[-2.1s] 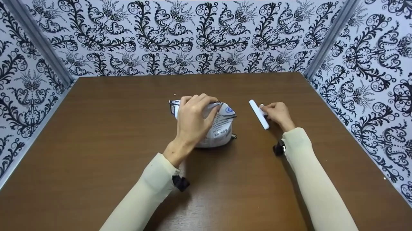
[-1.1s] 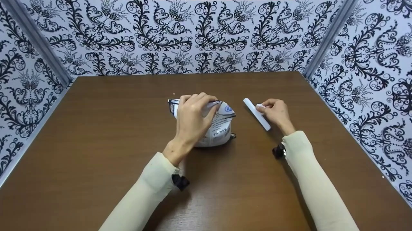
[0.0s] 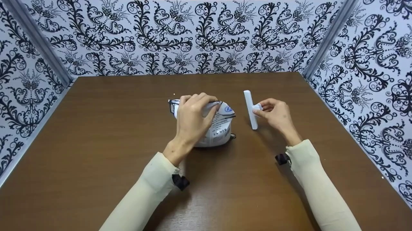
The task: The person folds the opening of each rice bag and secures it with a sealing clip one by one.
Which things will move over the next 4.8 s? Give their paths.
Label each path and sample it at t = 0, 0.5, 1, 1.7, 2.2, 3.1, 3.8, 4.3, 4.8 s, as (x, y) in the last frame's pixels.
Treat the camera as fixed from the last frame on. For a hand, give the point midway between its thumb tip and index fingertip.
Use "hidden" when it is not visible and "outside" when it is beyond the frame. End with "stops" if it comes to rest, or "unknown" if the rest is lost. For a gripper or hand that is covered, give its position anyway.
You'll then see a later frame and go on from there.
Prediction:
white sealing clip: (252, 110) (252, 111) (252, 114) (250, 119) (249, 122) (247, 125) (244, 124) stops
right hand: (257, 110) (257, 111) (258, 115) (256, 121) (256, 124) (253, 126) (250, 124) stops

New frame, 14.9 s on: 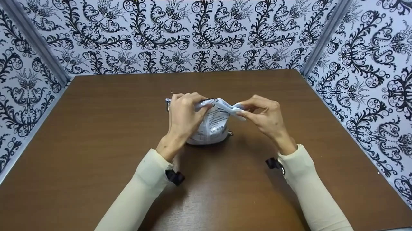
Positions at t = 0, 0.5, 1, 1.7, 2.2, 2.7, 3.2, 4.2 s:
white sealing clip: (231, 109) (231, 109) (230, 109) (230, 109) (229, 108) (228, 108) (226, 106) (223, 105)

